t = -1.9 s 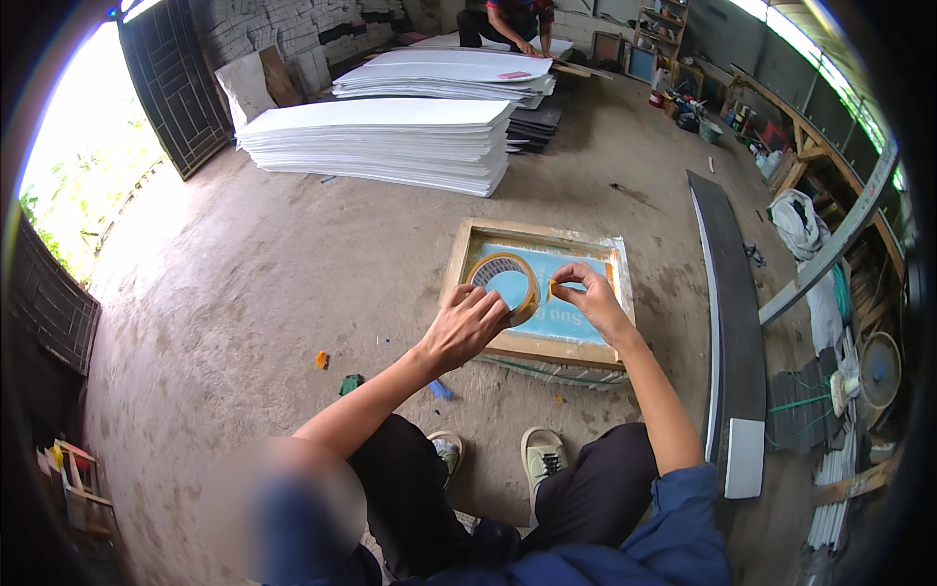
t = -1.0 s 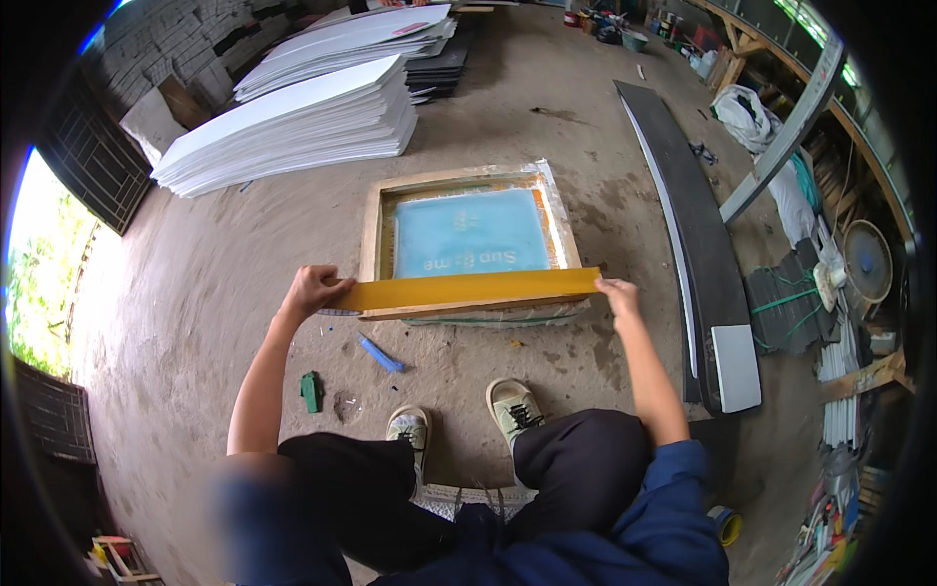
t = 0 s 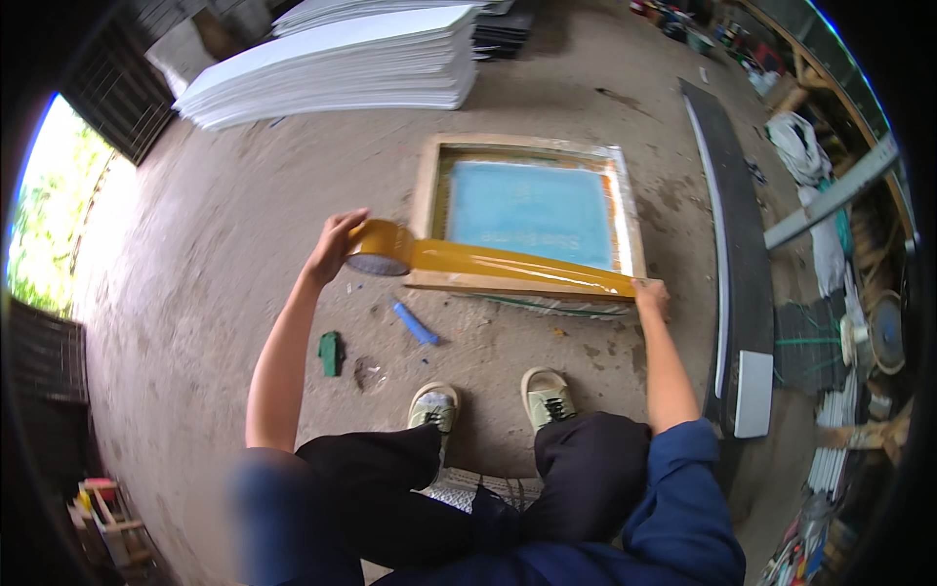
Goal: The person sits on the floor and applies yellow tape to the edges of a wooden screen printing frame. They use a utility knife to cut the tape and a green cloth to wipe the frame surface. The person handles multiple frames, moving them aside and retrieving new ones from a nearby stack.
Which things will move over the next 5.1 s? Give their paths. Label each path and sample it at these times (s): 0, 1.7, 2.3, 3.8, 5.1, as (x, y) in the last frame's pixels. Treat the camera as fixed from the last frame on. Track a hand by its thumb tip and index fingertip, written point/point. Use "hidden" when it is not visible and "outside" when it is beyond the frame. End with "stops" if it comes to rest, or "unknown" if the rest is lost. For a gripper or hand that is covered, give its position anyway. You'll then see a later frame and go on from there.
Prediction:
left hand: (368, 207)/(371, 231) (381, 232)/(374, 244) (380, 228)/(371, 240) (419, 241)/(407, 237) (426, 238)/(414, 233)
right hand: (632, 281)/(648, 285) (656, 271)/(660, 270) (633, 283)/(636, 281) (639, 286)/(658, 277) (485, 251)/(464, 248)

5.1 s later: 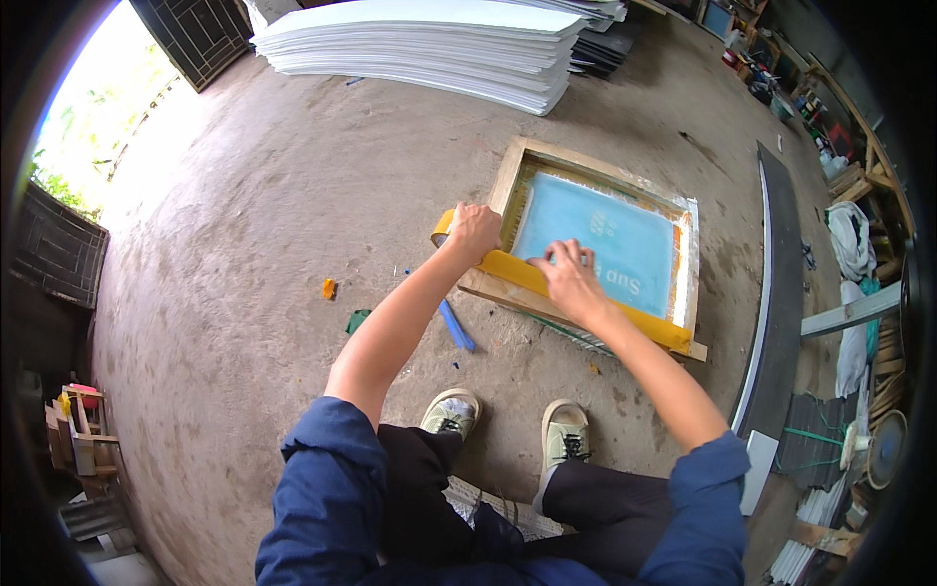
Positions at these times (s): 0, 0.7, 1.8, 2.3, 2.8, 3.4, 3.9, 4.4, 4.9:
blue utility knife: (455, 327) (455, 327) (455, 327) (506, 353) (495, 287) (487, 283) (487, 285) (485, 296) (527, 286)
right hand: (554, 274)/(533, 264) (503, 275)/(493, 264) (462, 341)/(463, 328) (499, 361)/(494, 364) (484, 292)/(484, 309) (473, 287)/(475, 305) (470, 290)/(471, 305) (467, 308)/(468, 325) (502, 295)/(508, 310)

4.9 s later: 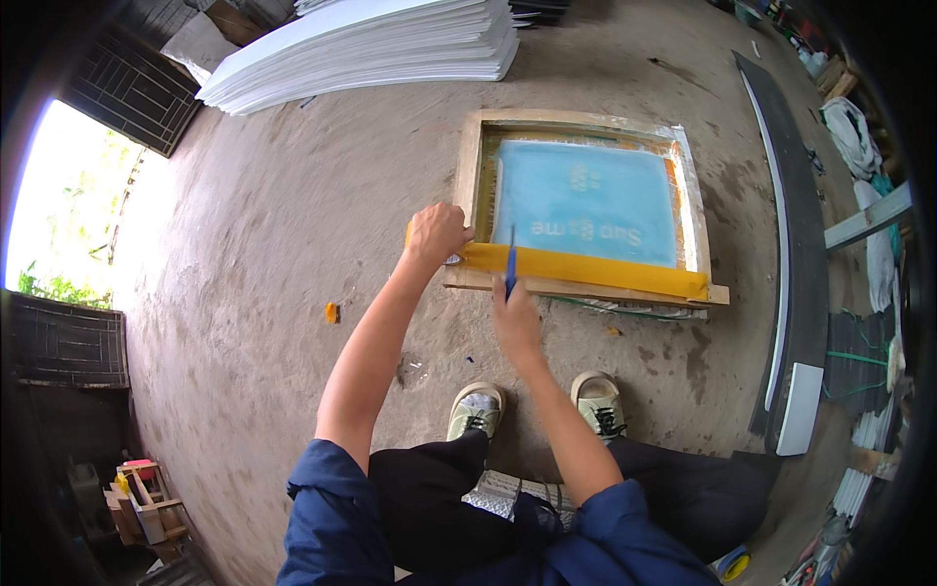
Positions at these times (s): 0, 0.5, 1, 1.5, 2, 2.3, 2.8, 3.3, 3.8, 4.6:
yellow tape roll: (417, 239) (444, 253) (451, 252) (457, 254) (445, 253) (441, 258) (440, 255) (441, 259) (449, 241) (420, 233)
blue utility knife: (511, 270) (488, 230) (491, 214) (493, 208) (486, 198) (487, 196) (488, 195) (485, 196) (500, 193) (486, 270)
right hand: (493, 281)/(506, 294) (478, 264)/(499, 249) (487, 248)/(504, 231) (493, 250)/(508, 229) (477, 239)/(492, 222) (478, 239)/(491, 220) (479, 238)/(493, 217) (476, 240)/(490, 223) (480, 205)/(499, 212) (479, 280)/(494, 283)

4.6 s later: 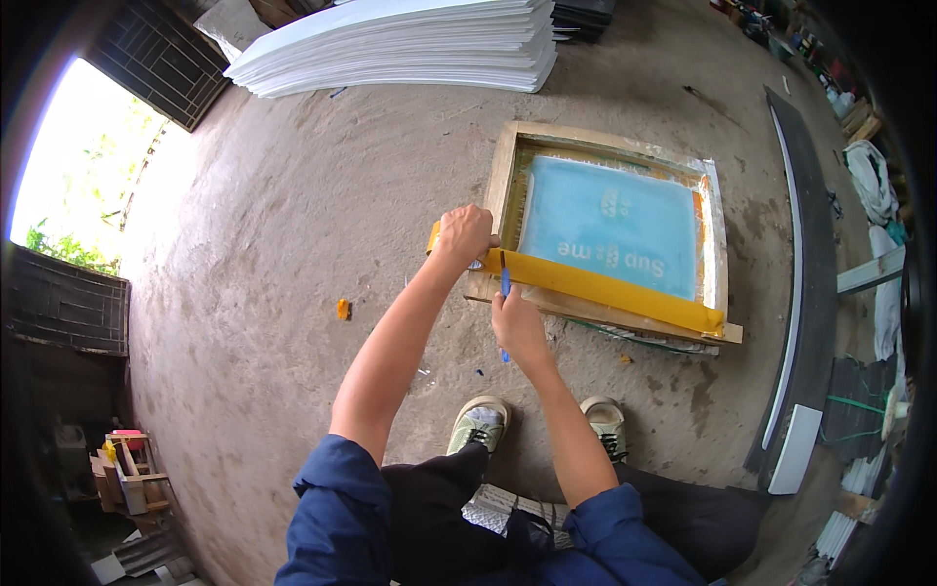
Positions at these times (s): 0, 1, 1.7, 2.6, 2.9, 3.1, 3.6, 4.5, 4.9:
yellow tape roll: (442, 242) (440, 241) (441, 242) (428, 260) (407, 306) (432, 324) (425, 333) stops
blue utility knife: (505, 287) (490, 286) (489, 312) (513, 225) (457, 330) (479, 346) (455, 354) stops
yellow tape strip: hidden hidden hidden (626, 302) (614, 294) (614, 294) (584, 282) (609, 301) (609, 306)
left hand: (497, 241)/(475, 239) (499, 250)/(479, 240) (494, 243)/(476, 239) (443, 248)/(427, 248) (425, 329)/(416, 315) (448, 342)/(443, 330) (437, 306)/(422, 295) (518, 253)/(523, 248) (520, 263)/(510, 258)
right hand: (497, 296)/(511, 299) (478, 291)/(495, 291) (480, 323)/(495, 323) (495, 246)/(518, 242) (457, 340)/(466, 332) (476, 345)/(481, 333) (612, 312)/(613, 298) (714, 314)/(716, 309) (714, 321)/(717, 318)

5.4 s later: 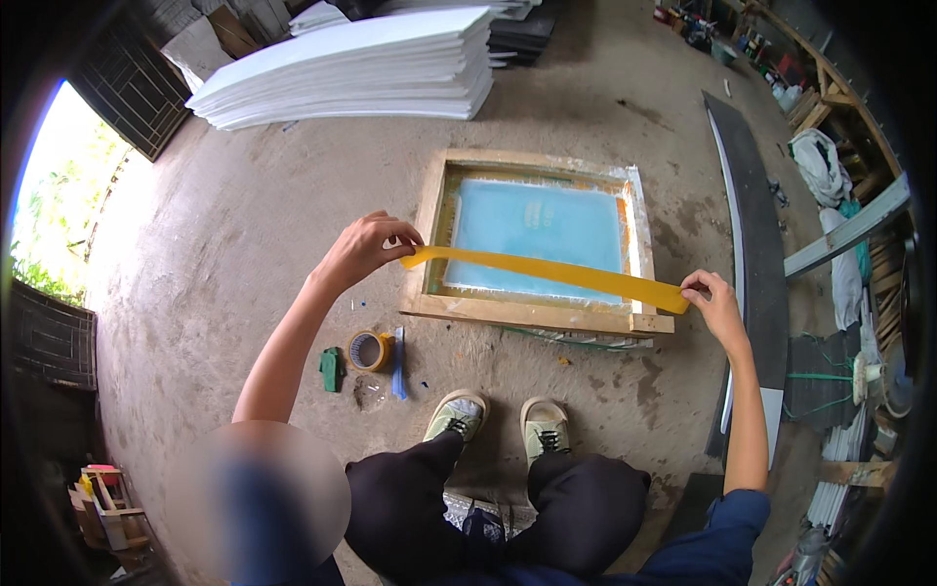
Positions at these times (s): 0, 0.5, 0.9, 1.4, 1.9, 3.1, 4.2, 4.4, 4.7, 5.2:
yellow tape strip: (548, 271) (563, 239) (547, 257) (539, 342) (534, 324) (530, 319) (529, 315) stops
left hand: (416, 253)/(415, 243) (344, 245)/(338, 227) (338, 249)/(333, 243) (415, 315)/(409, 307) (423, 294)/(420, 290) (431, 292)/(428, 291) (429, 293)/(428, 292) (428, 294)/(428, 292) (425, 298)/(427, 296) (419, 290)/(431, 272)
right hand: (685, 296)/(689, 289) (758, 284)/(760, 268) (750, 274)/(750, 273) (670, 341)/(673, 338) (654, 322)/(657, 316) (638, 317)/(639, 309) (639, 312)/(638, 305) (638, 315)/(638, 306) (637, 315)/(639, 307) (639, 306)/(637, 292)

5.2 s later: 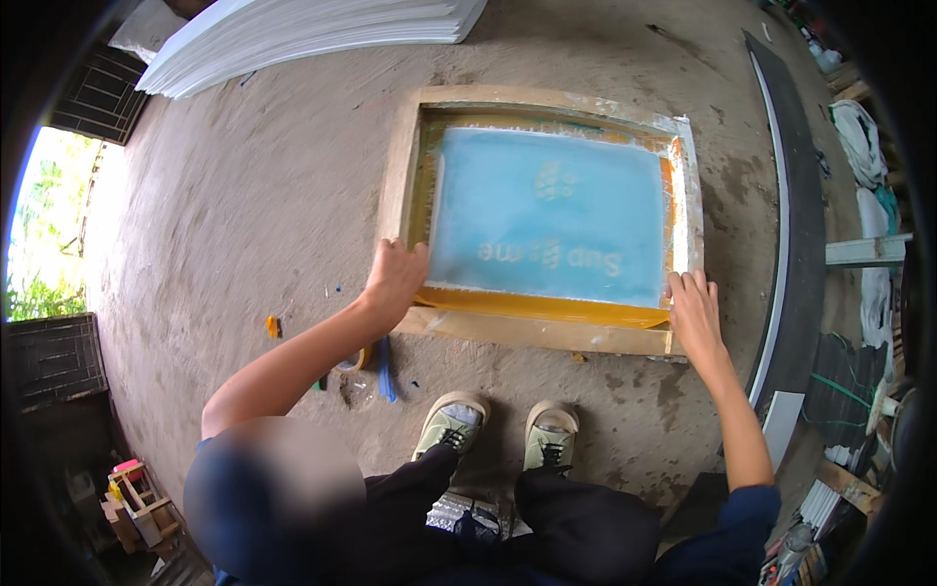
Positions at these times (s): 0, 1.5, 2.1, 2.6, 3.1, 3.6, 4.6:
left hand: (395, 285)/(408, 262) (628, 325)/(660, 333) (648, 340)/(635, 334) (662, 339)/(659, 329) (368, 315)/(364, 285) (385, 274)/(380, 250) (394, 269)/(386, 244)
right hand: (675, 305)/(675, 286) (682, 302)/(708, 272) (683, 302)/(707, 274) (683, 301)/(705, 274) (619, 330)/(631, 264) (593, 326)/(593, 257) (435, 279)/(425, 219)

